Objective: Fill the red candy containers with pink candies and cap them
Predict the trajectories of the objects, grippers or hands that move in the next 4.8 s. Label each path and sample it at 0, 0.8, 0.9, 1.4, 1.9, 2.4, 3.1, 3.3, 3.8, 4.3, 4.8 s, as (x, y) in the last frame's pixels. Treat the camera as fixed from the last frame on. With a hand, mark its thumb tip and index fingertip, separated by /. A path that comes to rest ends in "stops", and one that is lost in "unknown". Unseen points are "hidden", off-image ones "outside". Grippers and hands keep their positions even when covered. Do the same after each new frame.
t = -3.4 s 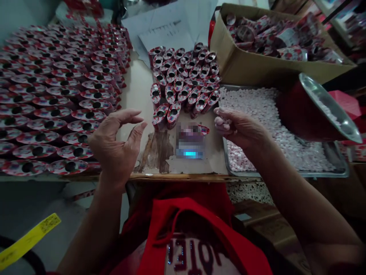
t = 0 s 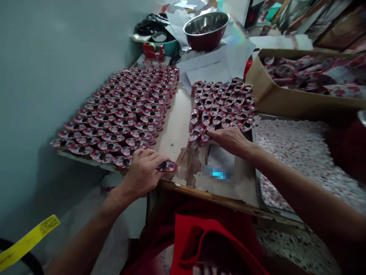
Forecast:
red oval candy container: (166, 167) (153, 165) stops
red oval candy container: (206, 135) (227, 157) (227, 157) (227, 157) (227, 157) (227, 157) (227, 157) (227, 157) (207, 157) (296, 155) (287, 142)
red oval candy container: (232, 130) (232, 130) (232, 130) (232, 130) (232, 130) (232, 130) (231, 130) (230, 130) (227, 151) stops
left hand: (164, 169)/(170, 163) (177, 170)/(183, 158) (192, 167)/(201, 161) (206, 155)/(212, 142) (214, 167)/(216, 145) (216, 166)/(216, 147) (210, 163)/(214, 147) (215, 163)/(221, 147) (211, 163)/(214, 152) (283, 150)/(303, 148) (285, 152)/(286, 135)
right hand: (215, 137)/(211, 139) (280, 161)/(280, 156) (283, 169)/(279, 156) (251, 149)/(247, 147) (226, 160)/(227, 157) (229, 150)/(232, 149) (239, 135)/(233, 133) (236, 131)/(233, 132) (234, 153)/(233, 155) (300, 148)/(301, 153) (318, 159)/(305, 158)

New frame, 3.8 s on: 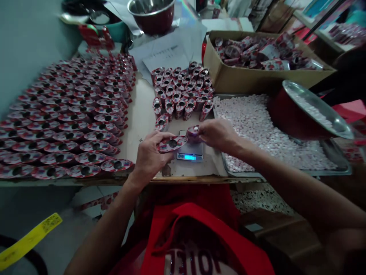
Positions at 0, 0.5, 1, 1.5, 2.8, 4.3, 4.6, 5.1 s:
red oval candy container: (172, 144) (241, 124) (234, 114) (126, 135) (124, 152) stops
left hand: (178, 148)/(178, 137) (233, 122)/(245, 117) (236, 123)/(234, 109) (138, 136)/(129, 126) (175, 137)/(176, 131) (190, 131)/(190, 129) (191, 132)/(193, 131) (192, 131)/(193, 131)
right hand: (199, 134)/(200, 136) (246, 118)/(246, 121) (259, 124)/(251, 125) (213, 129)/(209, 129) (236, 126)/(235, 128) (217, 115)/(212, 115) (217, 123)/(212, 119) (201, 125)/(195, 122)

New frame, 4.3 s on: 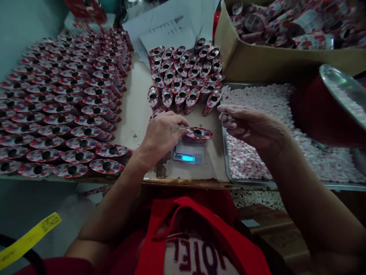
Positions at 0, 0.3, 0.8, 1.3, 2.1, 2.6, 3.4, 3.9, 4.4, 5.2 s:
red oval candy container: (197, 134) (197, 134) (197, 134) (197, 134) (199, 135) (110, 115) (121, 144) (116, 141) stops
red oval candy container: (158, 114) (158, 114) (158, 114) (158, 114) (158, 114) (157, 122) (191, 138) (194, 139) (194, 139) (264, 112)
left hand: (189, 130)/(189, 128) (190, 132)/(192, 130) (192, 130)/(192, 131) (177, 127)/(179, 126) (191, 145)/(197, 126) (127, 122)/(128, 112) (135, 158)/(140, 143) (175, 143)/(182, 128) (179, 145)/(178, 127) (261, 124)/(263, 126)
right hand: (223, 112)/(217, 112) (222, 123)/(216, 118) (201, 126)/(194, 121) (198, 127)/(203, 132) (202, 96)/(208, 100) (166, 125)/(161, 120) (200, 136)/(204, 136) (216, 131)/(219, 129) (196, 134)/(196, 132) (268, 116)/(269, 116)

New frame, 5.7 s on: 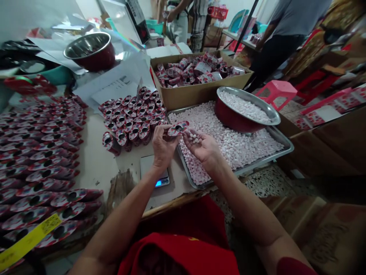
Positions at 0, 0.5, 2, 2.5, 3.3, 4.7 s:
red oval candy container: (178, 129) (148, 164) (153, 162) (174, 146) (169, 149) (82, 172)
left hand: (180, 134)/(174, 129) (151, 171)/(145, 159) (151, 172)/(144, 157) (171, 146)/(174, 141) (173, 154)/(167, 147) (85, 176)/(86, 167)
right hand: (195, 133)/(194, 128) (177, 136)/(179, 134) (160, 137)/(160, 136) (185, 141)/(180, 139) (175, 143)/(166, 143) (163, 133)/(166, 135)

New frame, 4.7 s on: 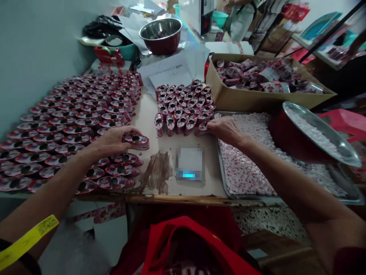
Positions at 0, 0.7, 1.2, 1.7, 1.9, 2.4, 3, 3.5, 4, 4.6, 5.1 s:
red oval candy container: (136, 140) (136, 151) (133, 150) (130, 148) stops
red oval candy container: (202, 128) (192, 156) stops
left hand: (143, 144)/(142, 137) (132, 151)/(139, 149) (163, 155)/(167, 157) (182, 164)/(185, 145) (187, 167)/(187, 148) (180, 164)/(178, 149) (182, 163)/(181, 152) (181, 160)/(178, 151) (176, 158)/(177, 150) (175, 162)/(177, 154) (178, 159)/(179, 152)
right hand: (210, 129)/(210, 131) (227, 153)/(230, 152) (248, 154)/(248, 154) (246, 147)/(246, 146) (227, 149)/(227, 147) (199, 152)/(192, 156) (207, 149)/(207, 150) (239, 151)/(239, 150) (227, 154)/(236, 152) (195, 153)/(190, 154) (240, 163)/(237, 161)

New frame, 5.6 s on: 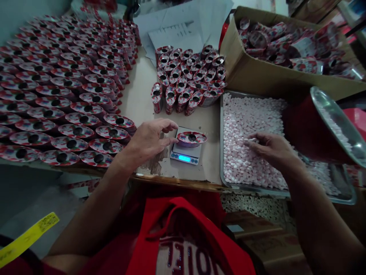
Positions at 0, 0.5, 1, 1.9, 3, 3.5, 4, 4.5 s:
red oval candy container: (191, 138) (191, 138) (191, 138) (191, 138) (191, 138) (191, 138) (191, 138) (172, 115)
left hand: (177, 139)/(178, 129) (174, 141)/(176, 131) (171, 143)/(174, 131) (176, 146)/(179, 127) (175, 144)/(176, 130) (172, 153)/(175, 135) (170, 153)/(171, 134) (173, 120)/(176, 112)
right hand: (243, 142)/(247, 144) (202, 136)/(201, 138) (195, 137)/(194, 135) (232, 130)/(229, 134) (252, 135)/(253, 138) (230, 156)/(226, 150) (193, 139)/(196, 141) (204, 107)/(200, 101)

